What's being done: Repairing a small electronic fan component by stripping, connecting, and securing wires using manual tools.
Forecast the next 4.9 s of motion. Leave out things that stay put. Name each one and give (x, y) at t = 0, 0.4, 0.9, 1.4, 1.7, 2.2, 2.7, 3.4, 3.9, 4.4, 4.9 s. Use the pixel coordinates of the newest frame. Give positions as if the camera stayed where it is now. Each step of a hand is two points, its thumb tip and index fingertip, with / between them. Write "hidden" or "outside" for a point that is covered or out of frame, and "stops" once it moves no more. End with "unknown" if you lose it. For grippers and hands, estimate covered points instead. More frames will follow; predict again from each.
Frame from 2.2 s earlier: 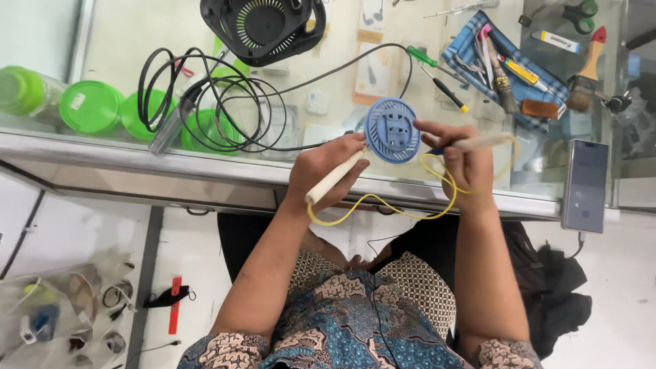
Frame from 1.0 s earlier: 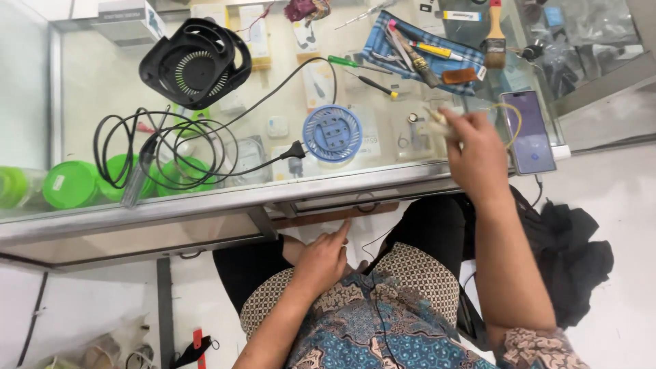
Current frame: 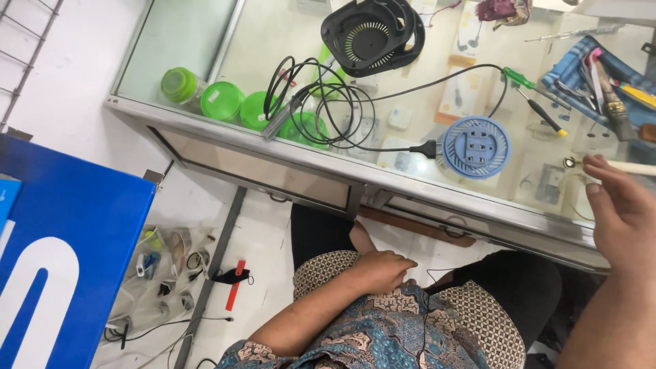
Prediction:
white test probes with yellow wire: (620, 172) (637, 186) stops
round blue plastic socket housing: (476, 147) (476, 147) (489, 147) (503, 130) (503, 131) (497, 145) (510, 148) (514, 153) (517, 154) (503, 160) (523, 150)
left hand: (405, 275)/(415, 266) (429, 206)/(438, 194) (451, 152)/(466, 132) (474, 133)/(469, 151) (474, 133)/(470, 151) (468, 127)/(459, 149) (488, 148)/(493, 121) (488, 160)/(497, 121) (497, 171)/(501, 125) (493, 164)/(485, 146) (479, 156)/(485, 136)
right hand: (594, 185)/(586, 169) (478, 188)/(529, 120) (498, 168)/(522, 131) (523, 159)/(527, 145) (522, 159)/(528, 146) (526, 163)/(524, 144) (533, 158)/(538, 143) (541, 172)/(538, 145) (518, 177)/(530, 146) (502, 184)/(515, 158) (545, 161)/(551, 149)

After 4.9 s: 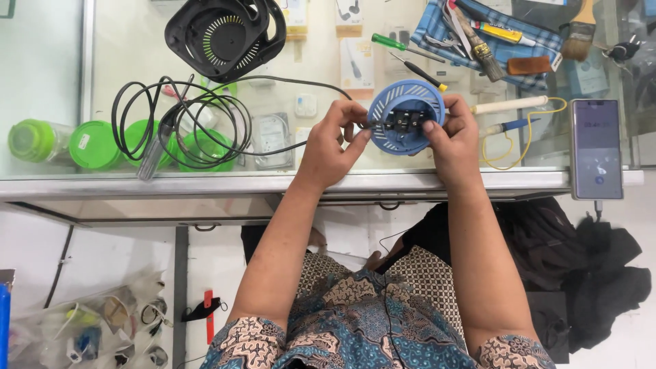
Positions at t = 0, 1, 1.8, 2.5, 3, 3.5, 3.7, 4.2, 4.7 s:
round blue plastic socket housing: (406, 117) (403, 114) (435, 85) (432, 87) (421, 93) (401, 117) (395, 121) (389, 123) (384, 126)
black power cord with plug: (184, 125) (184, 124) (186, 123) (164, 116) (160, 110) stops
left hand: (366, 135)/(363, 114) (359, 117)/(358, 121) (294, 169)/(296, 170) (61, 124)/(62, 115) (86, 143)/(75, 123) (323, 159)/(324, 136) (364, 131)/(366, 106) (355, 125)/(359, 114) (346, 111)/(356, 101)
right hand: (431, 121)/(435, 106) (425, 122)/(430, 98) (453, 100)/(465, 87) (451, 99)/(443, 89) (440, 103)/(442, 84) (423, 131)/(436, 84) (414, 139)/(421, 97) (407, 141)/(409, 100) (397, 140)/(398, 105)

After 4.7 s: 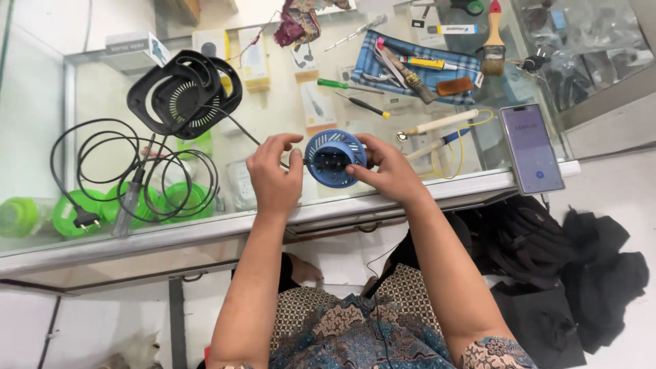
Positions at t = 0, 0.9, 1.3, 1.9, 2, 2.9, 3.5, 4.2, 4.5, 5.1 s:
round blue plastic socket housing: (334, 159) (371, 146) (356, 154) (360, 154) (363, 152) (356, 164) (360, 158) stops
green-handled screwdriver: (342, 85) (281, 130) (325, 182) (325, 183) (327, 183) (329, 183) (326, 187) (329, 178) (326, 189) (320, 179)
left hand: (297, 152)/(303, 142) (274, 152)/(271, 141) (323, 186)/(324, 176) (321, 189)/(321, 181) (320, 188)/(322, 181) (314, 186)/(323, 180) (320, 198)/(320, 181) (325, 179)/(333, 185) (332, 200)/(317, 178) (305, 182)/(311, 175)
right hand: (348, 169)/(343, 139) (382, 139)/(383, 131) (355, 154)/(369, 135) (386, 150)/(351, 116) (388, 146)/(351, 114) (369, 157)/(348, 142) (379, 146)/(354, 130) stops

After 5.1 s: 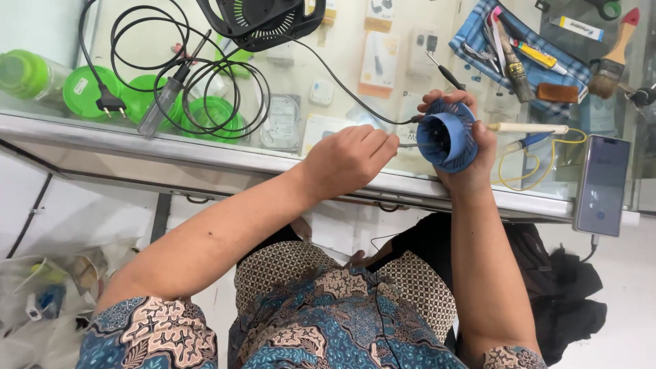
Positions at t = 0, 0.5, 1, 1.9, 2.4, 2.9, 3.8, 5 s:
round blue plastic socket housing: (447, 135) (443, 137) (443, 137) (445, 137) (430, 129) (391, 130) (395, 141) (393, 130)
green-handled screwdriver: (402, 146) (393, 155) (391, 154) (401, 148) (395, 142) (400, 86) (438, 93) (458, 75)
left hand: (384, 144)/(390, 137) (389, 165)/(381, 151) (408, 156)/(380, 145) (393, 142)/(367, 153) (402, 148)/(388, 132) (405, 96)/(396, 108) (430, 92)/(453, 69) (318, 88)/(317, 81)
right hand: (482, 128)/(449, 102) (477, 129)/(445, 102) (478, 129)/(445, 101) (477, 128)/(444, 100) (461, 120)/(444, 88) (422, 135)/(414, 113) (407, 117)/(407, 125) (438, 96)/(425, 95)

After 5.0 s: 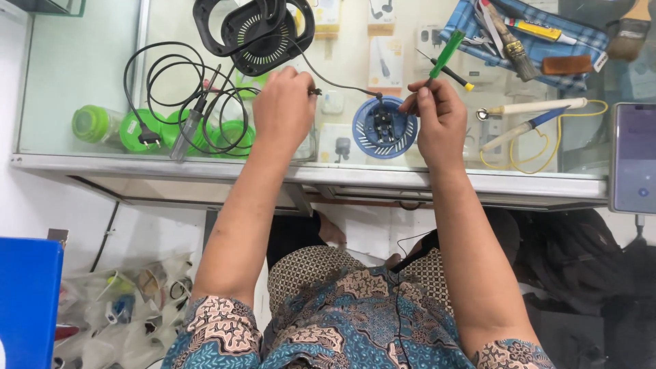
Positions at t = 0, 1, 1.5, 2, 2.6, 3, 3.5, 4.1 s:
round blue plastic socket housing: (384, 127) (387, 137) (389, 145) (382, 145) (388, 147) (390, 140) (387, 142) (385, 127)
green-handled screwdriver: (439, 65) (401, 83) hidden hidden hidden hidden hidden (447, 60)
left hand: (314, 99)/(311, 93) (394, 90)/(415, 50) (411, 81)/(389, 90) (374, 94)/(393, 88) (389, 94)/(412, 68) (389, 89)/(385, 108) (392, 86)/(397, 75) (378, 128)/(379, 114)
right hand: (422, 88)/(410, 89) (391, 104)/(394, 110) (399, 114)/(396, 121) (398, 116)/(391, 123) (405, 119)/(407, 129) (398, 115)/(408, 126) (406, 111)/(405, 120) (440, 82)/(429, 79)

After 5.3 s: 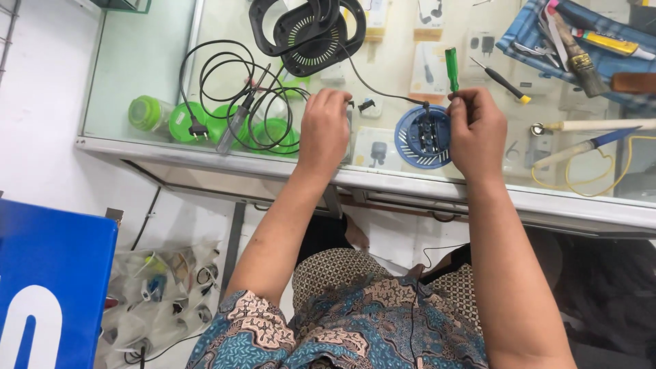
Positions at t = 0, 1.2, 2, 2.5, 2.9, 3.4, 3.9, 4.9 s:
green-handled screwdriver: (453, 80) (461, 78) (442, 91) (433, 104) (434, 104) (435, 104) (436, 104) (431, 110)
left hand: (343, 104)/(350, 99) (362, 113)/(358, 107) (412, 108)/(416, 103) (414, 129)/(423, 107) (415, 114)/(419, 111) (413, 108)/(415, 106) (412, 112)/(406, 114) (404, 115)/(412, 117)
right hand: (462, 100)/(452, 96) (464, 99)/(456, 95) (437, 120)/(446, 102) (435, 119)/(434, 110) (436, 116)/(432, 108) (437, 118)/(433, 111) (445, 120)/(430, 107) (443, 122)/(428, 117)

